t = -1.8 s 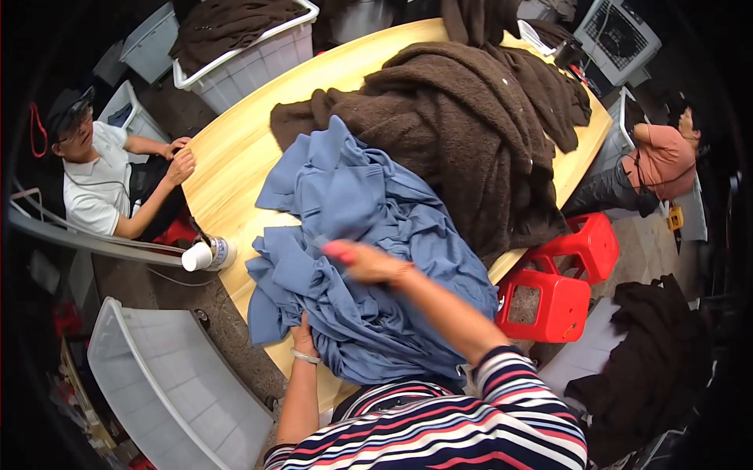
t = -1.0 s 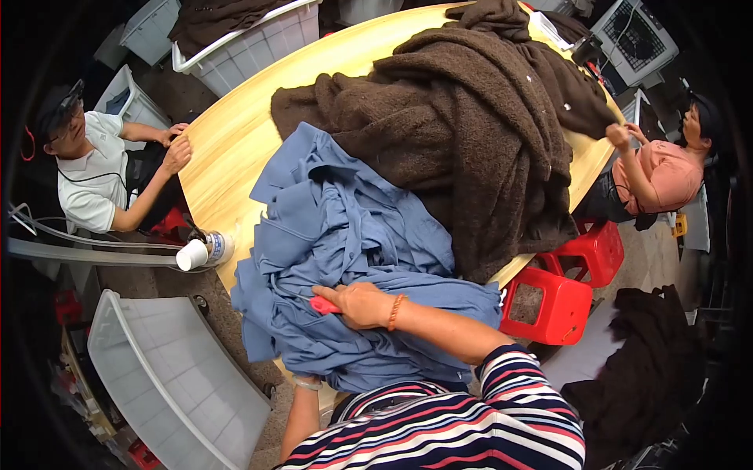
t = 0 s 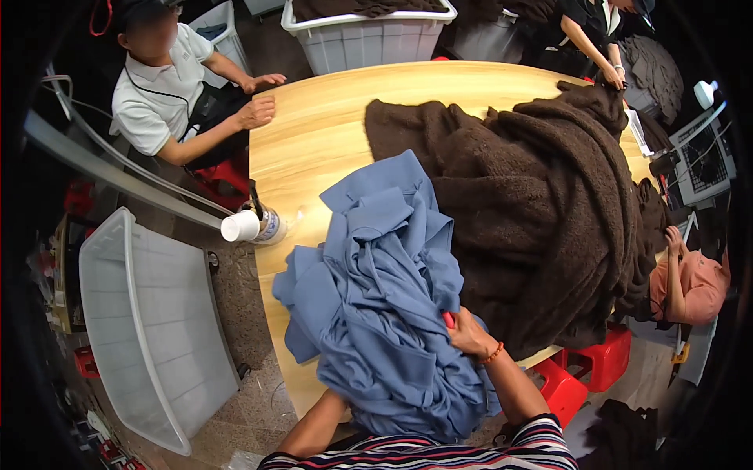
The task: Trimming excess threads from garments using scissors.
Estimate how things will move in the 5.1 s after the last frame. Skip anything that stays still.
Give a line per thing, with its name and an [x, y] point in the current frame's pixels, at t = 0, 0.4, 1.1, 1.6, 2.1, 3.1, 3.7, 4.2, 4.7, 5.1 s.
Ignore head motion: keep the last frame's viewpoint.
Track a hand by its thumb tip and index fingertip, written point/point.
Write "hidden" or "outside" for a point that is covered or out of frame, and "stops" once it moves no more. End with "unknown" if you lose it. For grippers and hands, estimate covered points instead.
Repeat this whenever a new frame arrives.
red air blow gun: [449, 320] [464, 315] [426, 289] [421, 273] [403, 105] [449, 135] [470, 175] [471, 173] [467, 174] [528, 266]
pile of blue shirts: [379, 300] [382, 291] [376, 287] [370, 274] [352, 192] [347, 180] [356, 178] [341, 181] [332, 187] [332, 187]
pile of brown buttoned cardigans: [524, 211] [524, 211] [524, 211] [524, 211] [524, 211] [524, 211] [524, 211] [524, 211] [542, 214] [562, 221]
left hand: [366, 355]/[350, 321] [391, 366]/[388, 324] [367, 313]/[359, 276] [361, 281]/[348, 249] [284, 153]/[272, 133] [342, 167]/[317, 148] [429, 203]/[427, 181] [390, 218]/[382, 203] [431, 195]/[431, 179] [499, 195]/[506, 183]
right hand: [431, 323]/[432, 310] [445, 320]/[444, 313] [412, 290]/[407, 280] [408, 269]/[401, 265] [371, 98]/[366, 90] [428, 139]/[438, 125] [459, 179]/[468, 169] [461, 176]/[470, 167] [461, 181]/[464, 172] [518, 273]/[526, 249]

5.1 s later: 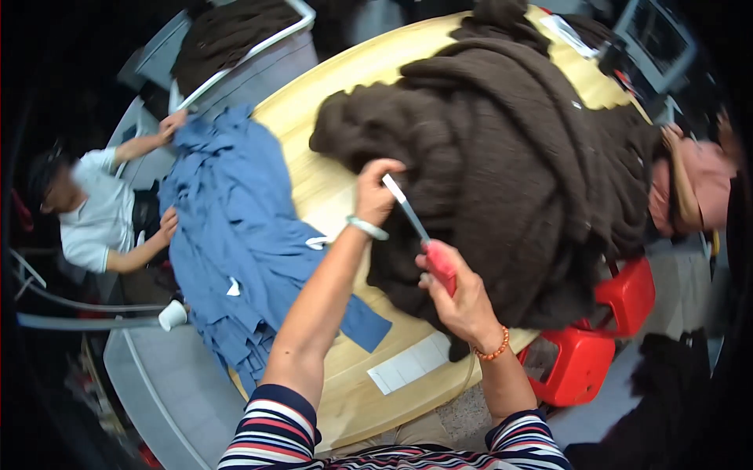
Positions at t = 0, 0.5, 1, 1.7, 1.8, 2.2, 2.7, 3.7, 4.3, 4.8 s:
red air blow gun: [438, 263] [472, 379] outside outside [533, 465] [572, 392] [572, 372] [569, 375] [560, 411] [554, 419]
pile of brown buttoned cardigans: [488, 176] [475, 191] stops
left hand: [390, 188]/[392, 171] [383, 364]/[376, 332] [385, 403]/[397, 378] [376, 403]/[390, 378] [376, 401]/[387, 374] [380, 384]/[377, 349] [383, 396]/[375, 362] [388, 395]/[385, 359] [383, 391]/[385, 355] [383, 389]/[388, 355]
right hand: [427, 277]/[426, 244] [466, 391]/[482, 366] outside outside outside/[539, 464] [569, 392]/[570, 392] [564, 375]/[573, 372] [564, 378]/[567, 376] [554, 411]/[550, 420] [545, 426]/[540, 436]

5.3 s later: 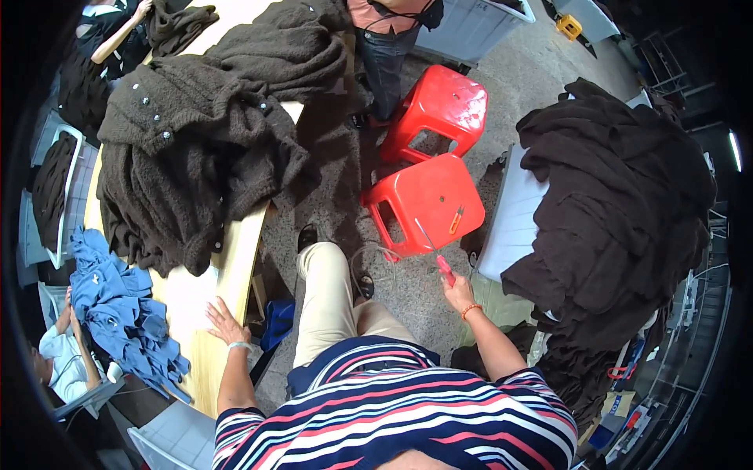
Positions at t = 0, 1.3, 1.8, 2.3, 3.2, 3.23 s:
red air blow gun: [445, 269] [410, 221] [416, 276] [392, 249] [404, 192] [391, 192]
left hand: [245, 329]/[216, 298] [248, 329]/[218, 300] [252, 328]/[219, 301] [254, 318]/[224, 299] [236, 231]/[220, 195] [235, 244]/[221, 213]
right hand: [442, 278]/[444, 278] [399, 232]/[400, 240] [409, 290]/[410, 294] [393, 261]/[396, 261] [393, 198]/[394, 204] [384, 200]/[386, 206]

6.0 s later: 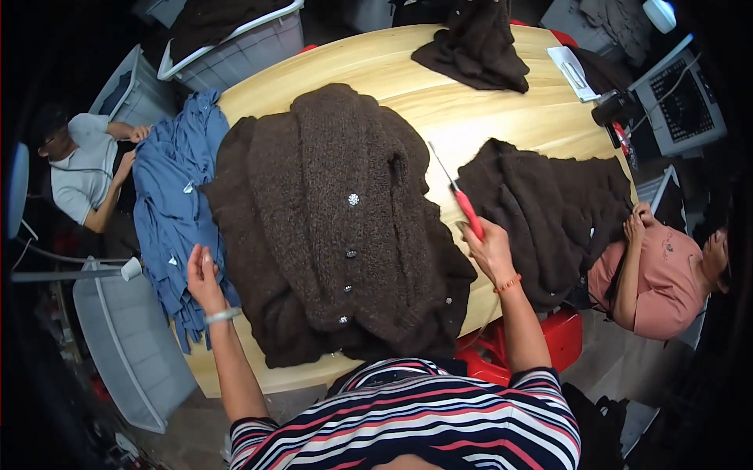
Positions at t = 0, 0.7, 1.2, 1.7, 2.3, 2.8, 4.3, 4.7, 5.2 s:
red air blow gun: [468, 213] [420, 265] [410, 279] [420, 325] [439, 321] [422, 338] [427, 336] [424, 336] [421, 340]
left hand: [208, 254]/[201, 243] [323, 211]/[319, 205] [312, 203]/[317, 195] [342, 259]/[337, 253] [337, 295]/[335, 274] [330, 278]/[328, 275] [348, 318]/[348, 305] [336, 311]/[336, 304] [341, 308]/[337, 310]
right hand: [462, 229]/[471, 230] [438, 277]/[443, 263] [421, 294]/[432, 280] [433, 335]/[444, 326] [443, 335]/[450, 323] [432, 348]/[437, 335] stops

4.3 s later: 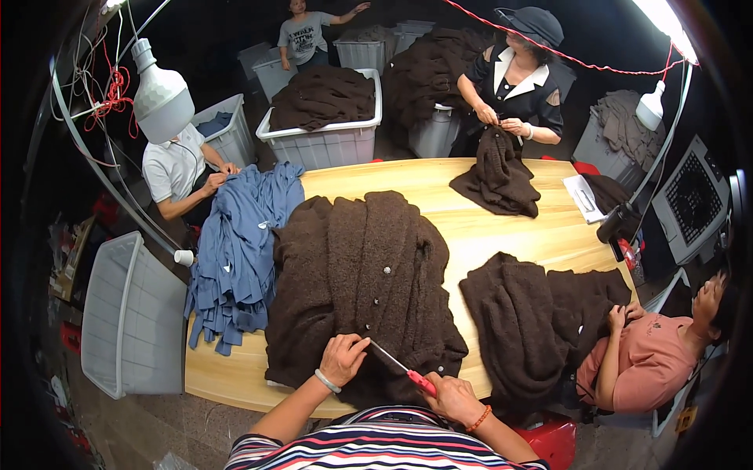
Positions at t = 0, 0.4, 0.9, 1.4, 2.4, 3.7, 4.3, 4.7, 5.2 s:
red air blow gun: [421, 382] [419, 382] [415, 387] [427, 370] [441, 332] [438, 337] [437, 335] [434, 353] [482, 355]
left hand: [363, 353]/[368, 340] [356, 347]/[358, 340] [360, 347]/[357, 346] [380, 303]/[381, 283] [390, 264]/[387, 240] [391, 270]/[377, 242] [384, 261]/[373, 233] [386, 286]/[389, 276] [415, 381]/[432, 355]
right hand: [421, 391]/[429, 384] [420, 393]/[426, 386] [421, 395]/[428, 390] [427, 379]/[433, 371] [434, 341]/[440, 336] [428, 344]/[435, 347] [427, 342]/[430, 336] [432, 361]/[441, 358] [475, 360]/[479, 357]

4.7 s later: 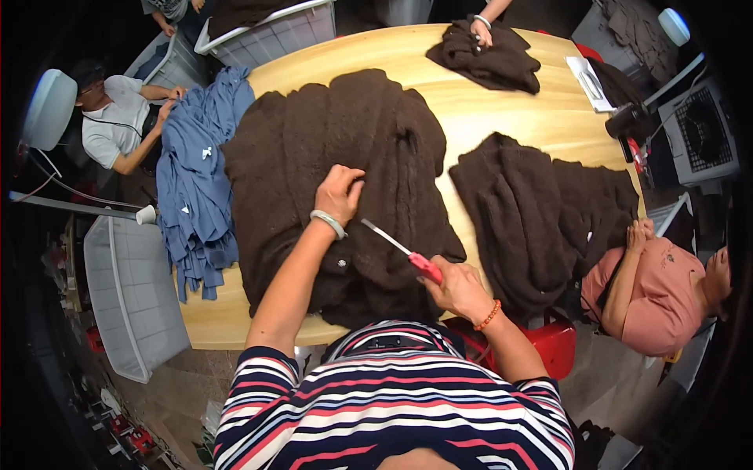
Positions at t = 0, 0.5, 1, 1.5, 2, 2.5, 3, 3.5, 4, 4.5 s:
red air blow gun: [425, 267] [482, 263] [495, 263] [420, 292] [412, 280] [433, 271] [438, 267] [439, 281] [475, 274] [455, 263]
left hand: [359, 185]/[361, 174] [406, 300]/[422, 270] [359, 179]/[358, 178] [324, 215]/[326, 206] [329, 219]/[327, 211] [344, 202]/[339, 192] [377, 207]/[366, 192] [373, 207]/[369, 205] [419, 199]/[412, 188] [404, 188]/[387, 195]
right hand: [423, 278]/[434, 272] [474, 269]/[478, 265] [485, 269]/[488, 268] [427, 302]/[434, 291] [416, 293]/[427, 284] [432, 283]/[436, 272] [438, 279]/[444, 270] [440, 297]/[449, 286] [469, 285]/[476, 278] [456, 277]/[464, 269]

